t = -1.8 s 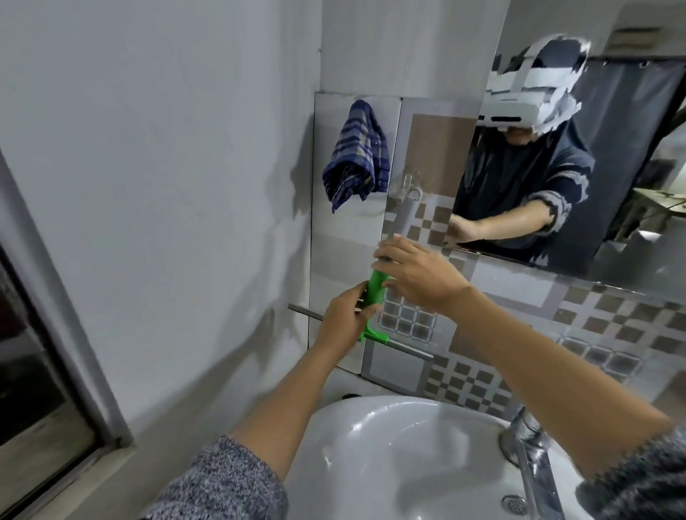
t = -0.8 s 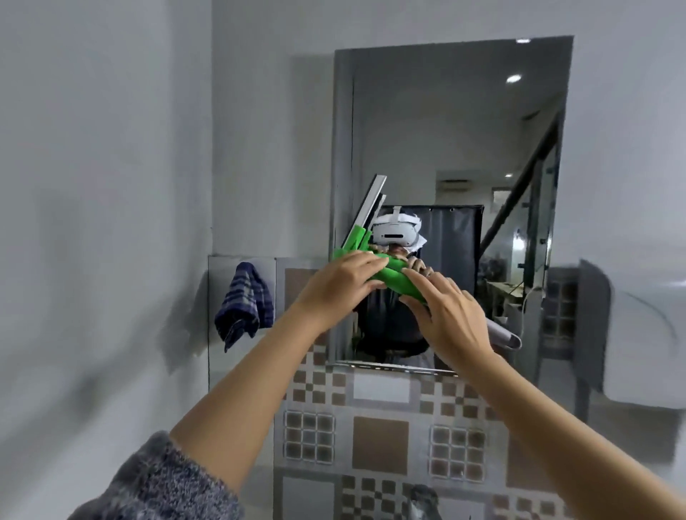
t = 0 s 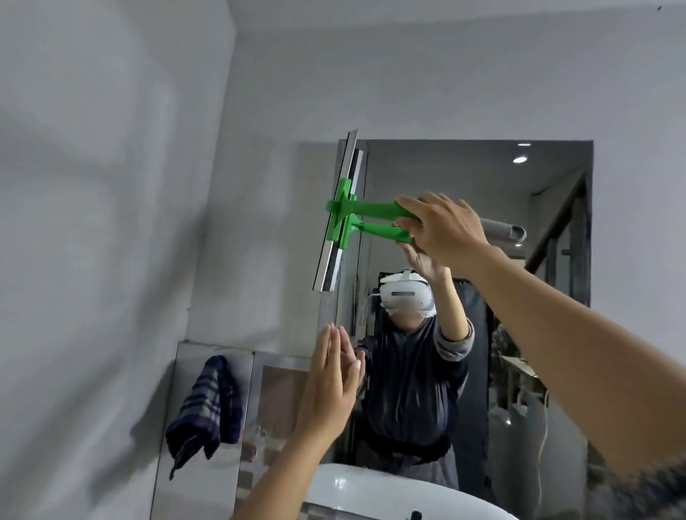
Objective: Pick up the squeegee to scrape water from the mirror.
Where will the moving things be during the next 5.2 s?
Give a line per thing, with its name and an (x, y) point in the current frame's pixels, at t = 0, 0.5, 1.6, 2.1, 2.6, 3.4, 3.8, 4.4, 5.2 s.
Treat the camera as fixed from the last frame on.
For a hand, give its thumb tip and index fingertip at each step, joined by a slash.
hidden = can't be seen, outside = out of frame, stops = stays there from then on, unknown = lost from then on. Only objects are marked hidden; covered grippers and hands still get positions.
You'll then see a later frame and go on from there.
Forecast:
green squeegee with grey handle: (382, 210) (372, 209) (510, 211) (557, 228) (561, 255) (463, 293) (395, 280) (401, 285) (490, 287)
left hand: (360, 357)/(337, 322) (366, 366)/(333, 321) (366, 369)/(331, 323) (366, 370)/(332, 325) (365, 374)/(332, 325) (352, 386)/(330, 328) stops
right hand: (399, 214)/(396, 201) (390, 209)/(385, 193) (538, 215)/(531, 207) (593, 237)/(587, 235) (580, 277)/(577, 278) (449, 298)/(442, 316) (386, 287)/(392, 303) (397, 305)/(418, 298) (510, 309)/(513, 298)

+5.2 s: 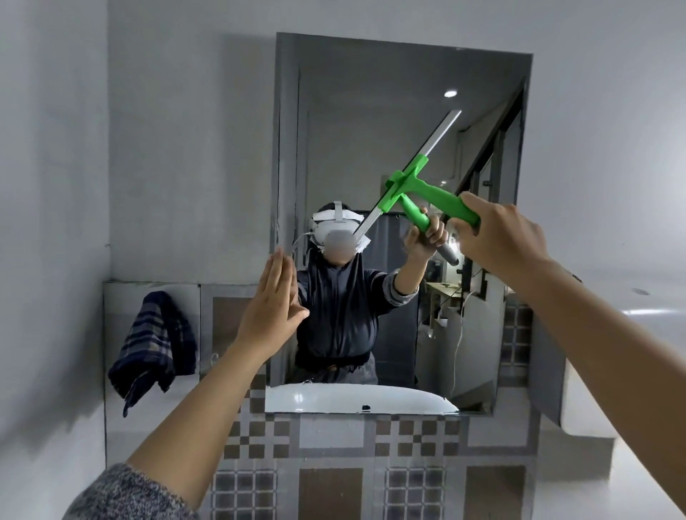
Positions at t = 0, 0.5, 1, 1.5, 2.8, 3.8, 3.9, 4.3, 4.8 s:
green squeegee with grey handle: (438, 198) (465, 230) (460, 268) (421, 278) (360, 244) (372, 248) (377, 248) (402, 254) (468, 270)
left hand: (308, 310)/(285, 252) (306, 308)/(285, 253) (304, 313)/(282, 259) (307, 318)/(288, 267) (305, 324)/(285, 279) (303, 327)/(282, 285) (303, 327)/(283, 285) (289, 244)/(280, 213) (302, 220)/(292, 183)
right hand: (456, 217)/(458, 207) (479, 259)/(481, 238) (458, 289)/(460, 292) (410, 286)/(401, 295) (368, 268)/(378, 257) (385, 265)/(393, 244) (390, 265)/(397, 243) (415, 267)/(419, 245) (475, 290)/(487, 266)

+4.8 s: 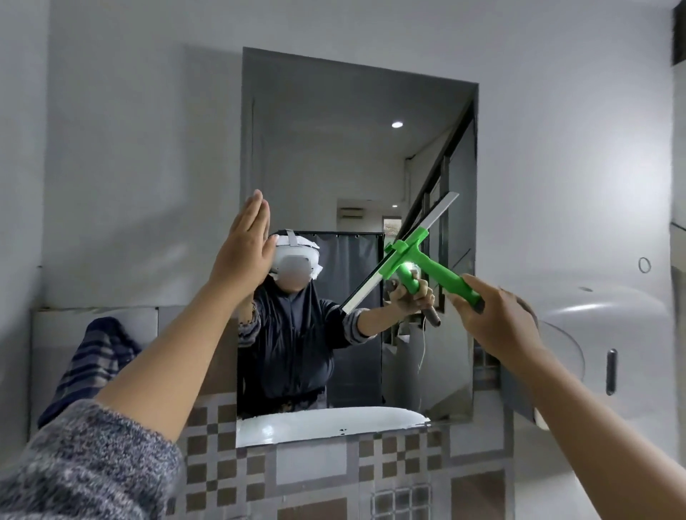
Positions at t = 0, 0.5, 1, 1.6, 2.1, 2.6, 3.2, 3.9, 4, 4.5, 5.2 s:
green squeegee with grey handle: (442, 276) (439, 339) (418, 350) (345, 366) (313, 375) (353, 381) (428, 387) (442, 424) (441, 429) (407, 445) (315, 479)
left hand: (274, 233)/(262, 195) (268, 254)/(256, 215) (269, 248)/(264, 207) (257, 255)/(252, 213) (253, 265)/(246, 222) (257, 271)/(244, 230) (258, 270)/(246, 232) (262, 278)/(247, 236) (263, 280)/(247, 238) (262, 289)/(247, 245) (257, 310)/(245, 265)
right hand: (450, 294)/(458, 272) (436, 360)/(438, 352) (406, 365)/(399, 376) (330, 383)/(327, 386) (296, 404)/(303, 396) (356, 405)/(369, 378) (437, 411)/(447, 384) (442, 452)/(447, 449) (437, 452)/(440, 461) (395, 464)/(390, 475) (295, 503)/(293, 510)

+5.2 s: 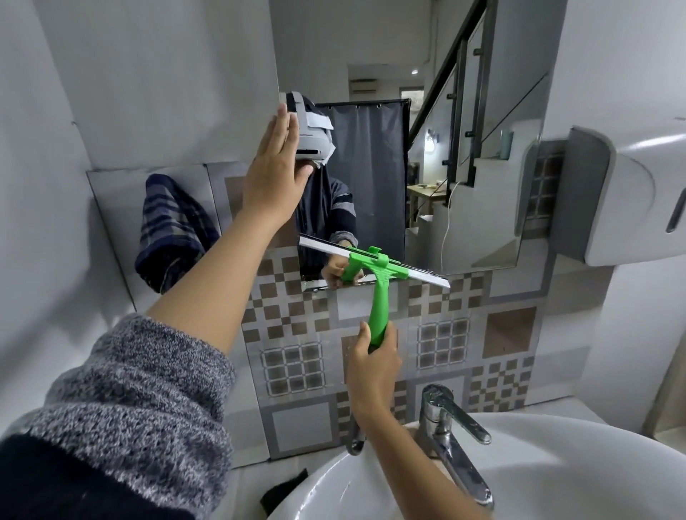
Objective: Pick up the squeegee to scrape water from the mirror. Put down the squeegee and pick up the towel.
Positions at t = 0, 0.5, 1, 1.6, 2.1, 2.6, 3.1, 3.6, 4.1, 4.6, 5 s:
green squeegee with grey handle: (379, 308) (376, 326) (379, 341) (417, 308) (389, 287) (316, 328) (254, 376) (256, 386) (262, 371) (268, 373) (268, 373)
left hand: (307, 162)/(289, 109) (304, 171)/(289, 118) (336, 221)/(322, 189) (389, 314)/(400, 276) (373, 316)/(359, 292) (307, 359)/(303, 333) (266, 413)/(249, 368) (270, 422)/(254, 390) (273, 401)/(259, 376) (162, 303)/(149, 286) (153, 200)/(149, 173)
right hand: (364, 325)/(362, 330) (370, 352)/(375, 354) (375, 364)/(377, 365) (429, 323)/(417, 286) (413, 287)/(429, 236) (317, 304)/(365, 254) (247, 372)/(263, 310) (251, 390)/(259, 333) (256, 380)/(261, 330) (251, 289)/(248, 261) (168, 212)/(176, 201)

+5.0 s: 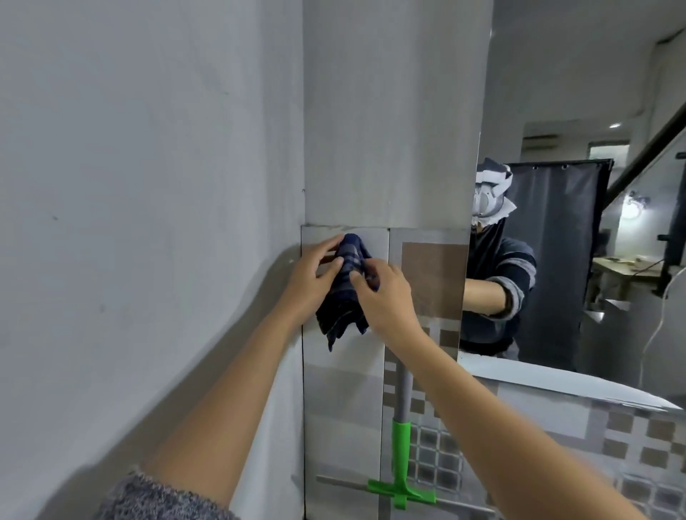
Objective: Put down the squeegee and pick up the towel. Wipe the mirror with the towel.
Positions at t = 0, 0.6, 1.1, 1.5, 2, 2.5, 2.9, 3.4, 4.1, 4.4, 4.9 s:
blue plaid towel: (345, 292) (374, 288) (533, 324) outside (656, 290) (633, 101) (627, 119) (592, 152) (660, 36) outside outside
left hand: (343, 256)/(345, 233) (360, 252)/(355, 229) (518, 276)/(500, 249) outside (677, 226)/(680, 202) (612, 44)/(614, 14) (605, 79)/(606, 35) (576, 106)/(599, 58) (543, 143)/(536, 94) (542, 144)/(535, 94) (536, 153)/(531, 101)
right hand: (353, 268)/(359, 258) (393, 243)/(374, 240) (571, 248)/(536, 236) outside outside outside/(665, 10) (682, 34)/(684, 12) (632, 99)/(668, 63) outside outside outside

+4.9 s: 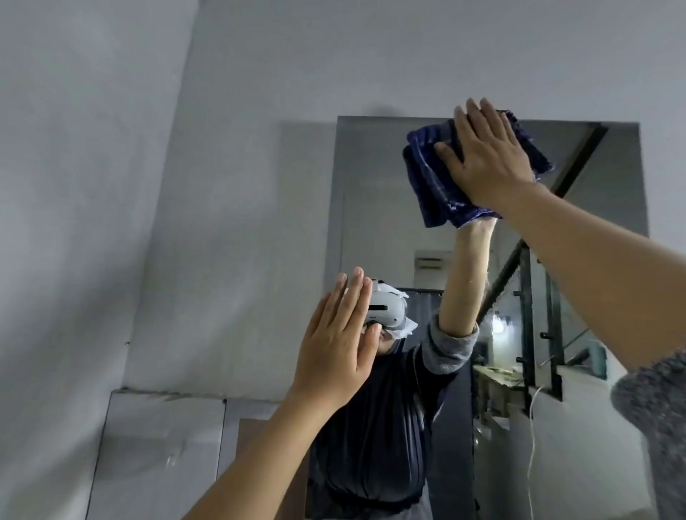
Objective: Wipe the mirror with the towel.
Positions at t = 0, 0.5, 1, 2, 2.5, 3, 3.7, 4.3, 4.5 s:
blue plaid towel: (469, 169) (555, 228) (370, 240) (536, 309) (389, 325) (385, 391) (515, 414) (499, 477) (589, 462)
left hand: (373, 326)/(365, 280) (372, 342)/(360, 294) (367, 366)/(353, 317) (354, 261)/(348, 225) (342, 263)/(348, 222) (350, 263)/(349, 223) (361, 296)/(350, 249) (363, 300)/(349, 256) (365, 301)/(347, 258)
right hand: (438, 142)/(460, 104) (562, 187)/(614, 180) (337, 227)/(353, 184) (537, 273)/(592, 261) (365, 296)/(402, 261) (348, 384)/(350, 329) (518, 380)/(575, 371) (453, 478)/(437, 415) (555, 430)/(575, 380)

